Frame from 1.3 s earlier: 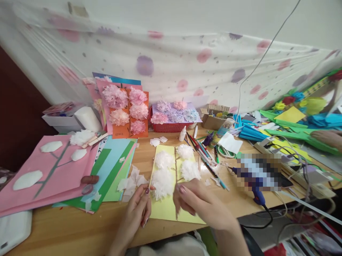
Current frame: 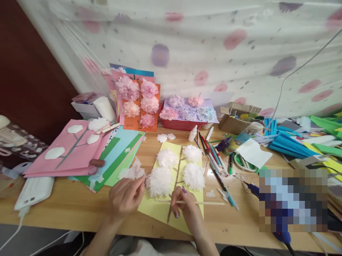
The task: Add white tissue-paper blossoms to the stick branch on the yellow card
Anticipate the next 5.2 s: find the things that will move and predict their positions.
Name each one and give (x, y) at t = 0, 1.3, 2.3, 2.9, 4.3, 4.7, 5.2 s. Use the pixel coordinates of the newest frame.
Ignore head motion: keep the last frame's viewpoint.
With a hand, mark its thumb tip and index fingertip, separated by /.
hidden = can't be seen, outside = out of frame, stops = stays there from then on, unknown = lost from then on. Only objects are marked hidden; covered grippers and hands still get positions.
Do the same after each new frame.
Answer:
thin wooden stick: (190, 203) (192, 207) (183, 195) (187, 202) (188, 199) (189, 195) (190, 194)
yellow card with white blossoms: (175, 185) (175, 185) (175, 185) (175, 185) (175, 185) (177, 182) (181, 180)
stack of white tissue squares: (162, 138) (162, 138) (162, 138) (162, 138) (162, 138) (163, 137) (150, 135)
small white tissue scrap: (127, 150) hidden hidden (144, 138) (151, 137) hidden hidden
left hand: (140, 183)/(146, 179) (142, 140)/(143, 140) (143, 137)/(145, 138) (143, 139)/(140, 142) (151, 138)/(151, 136) (162, 139)/(161, 137) (154, 136)/(150, 132)
right hand: (182, 188)/(173, 206) (184, 186)/(172, 202) (187, 198)/(178, 200) (182, 196)/(178, 194) (179, 205)/(175, 195) (176, 219)/(179, 191) (194, 193)/(179, 185)

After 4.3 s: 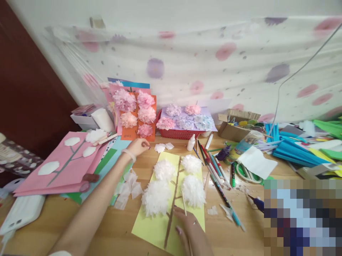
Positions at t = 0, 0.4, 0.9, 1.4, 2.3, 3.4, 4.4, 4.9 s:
thin wooden stick: (186, 218) (188, 212) (189, 211) (185, 208) (176, 203) stops
yellow card with white blossoms: (173, 201) (176, 197) (179, 194) (180, 191) stops
stack of white tissue squares: (160, 148) (160, 147) (147, 146) (147, 199) (135, 199) (137, 201) (136, 204) (142, 208)
left hand: (148, 148)/(148, 147) (160, 149)/(159, 147) (150, 147)/(147, 143) (149, 201)/(145, 188) (132, 183)/(140, 186) (139, 194)/(140, 195) (136, 195)/(138, 191) (141, 201)/(145, 201)
right hand: (177, 226)/(173, 213) (174, 242)/(177, 208) (193, 210)/(177, 201) (157, 201)/(159, 185) (144, 203)/(133, 194) (128, 209)/(139, 204) (143, 196)/(138, 194) (150, 198)/(141, 198)

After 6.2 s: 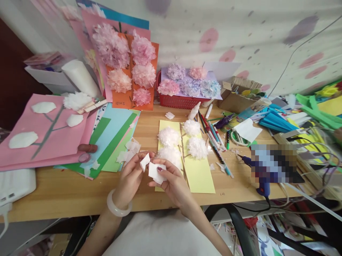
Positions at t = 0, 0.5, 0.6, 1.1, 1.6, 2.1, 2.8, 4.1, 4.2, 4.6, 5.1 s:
white tissue piece: (145, 161) (149, 168) (154, 172) (158, 173) (157, 172) (156, 172) (141, 162) (143, 161) (145, 160) stops
left hand: (147, 160)/(150, 157) (146, 166)/(147, 170) (150, 169)/(152, 172) (156, 168)/(158, 169) (156, 174)/(153, 174) (156, 171)/(153, 174) (140, 157)/(144, 160) (139, 161)/(138, 163) (141, 165)/(138, 163) (146, 163)/(150, 160) (142, 160)/(144, 161)
right hand: (158, 169)/(155, 163) (160, 175)/(161, 180) (157, 172)/(156, 177) (163, 172)/(159, 179) (160, 177)/(150, 177) (159, 175)/(151, 180) (150, 165)/(146, 169) (149, 163)/(147, 168) (150, 163)/(148, 167) (148, 164)/(145, 165) (154, 162)/(152, 165)

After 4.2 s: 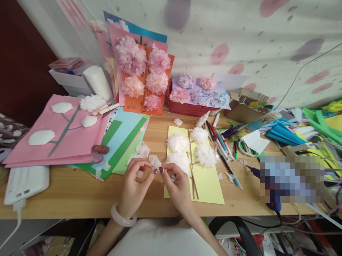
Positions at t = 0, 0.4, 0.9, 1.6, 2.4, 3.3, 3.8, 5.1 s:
white tissue piece: (157, 165) (160, 166) (159, 165) (160, 163) (166, 169) (167, 170) (167, 170) (162, 165)
left hand: (153, 169)/(150, 168) (159, 168)/(162, 165) (154, 165)/(155, 166) (136, 159)/(138, 156) (160, 172)/(160, 172) (162, 175)/(167, 169) (161, 173)/(165, 175) (158, 165)/(159, 165)
right hand: (162, 168)/(160, 172) (161, 170)/(157, 170) (166, 168)/(163, 171) (167, 166)/(165, 169) (171, 168)/(164, 175) (171, 172)/(166, 174) (173, 171)/(169, 176) (169, 169)/(167, 175)

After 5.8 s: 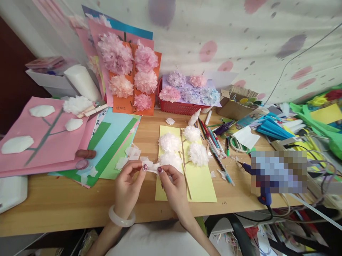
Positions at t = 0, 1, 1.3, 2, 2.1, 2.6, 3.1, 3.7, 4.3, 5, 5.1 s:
white tissue piece: (152, 167) (157, 167) (154, 168) (152, 175) (152, 175) (151, 169) (149, 165) (146, 162) stops
left hand: (146, 166)/(145, 168) (151, 171)/(157, 164) (144, 169)/(148, 170) (149, 174)/(144, 182) (149, 175)/(144, 182) (146, 174)/(149, 170) (139, 164)/(139, 164) (123, 161)/(122, 153) (149, 168)/(152, 168) (146, 173)/(152, 176) (147, 174)/(151, 176)
right hand: (160, 168)/(157, 175) (163, 163)/(158, 175) (162, 166)/(152, 174) (153, 174)/(152, 181) (152, 174)/(153, 181) (155, 171)/(149, 175) (156, 170)/(150, 171) (155, 153)/(150, 155) (159, 168)/(159, 156) (162, 169)/(165, 175) (162, 169)/(165, 175)

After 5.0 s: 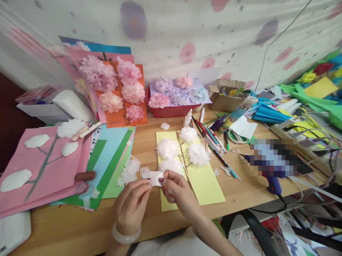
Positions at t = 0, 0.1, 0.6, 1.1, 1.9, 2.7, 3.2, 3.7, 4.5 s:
stack of white tissue squares: (156, 178) (157, 179) (160, 179) (175, 183) hidden hidden hidden hidden hidden
white tissue piece: hidden hidden hidden (151, 178) (155, 187) (154, 196) (151, 191) (153, 191) (154, 192)
left hand: (146, 186)/(151, 188) (147, 187)/(150, 189) (153, 185)/(156, 181) (146, 181)/(141, 182) (148, 191)/(147, 191) (152, 199)/(149, 206) (146, 195)/(148, 195) (144, 193)/(152, 189) (150, 195)/(150, 200)
right hand: (160, 179)/(166, 184) (161, 179)/(166, 184) (159, 181)/(159, 189) (174, 182)/(182, 186) (158, 191)/(159, 196) (154, 199)/(154, 205) (158, 192)/(154, 200) (156, 192)/(148, 196) (155, 192)/(151, 198)

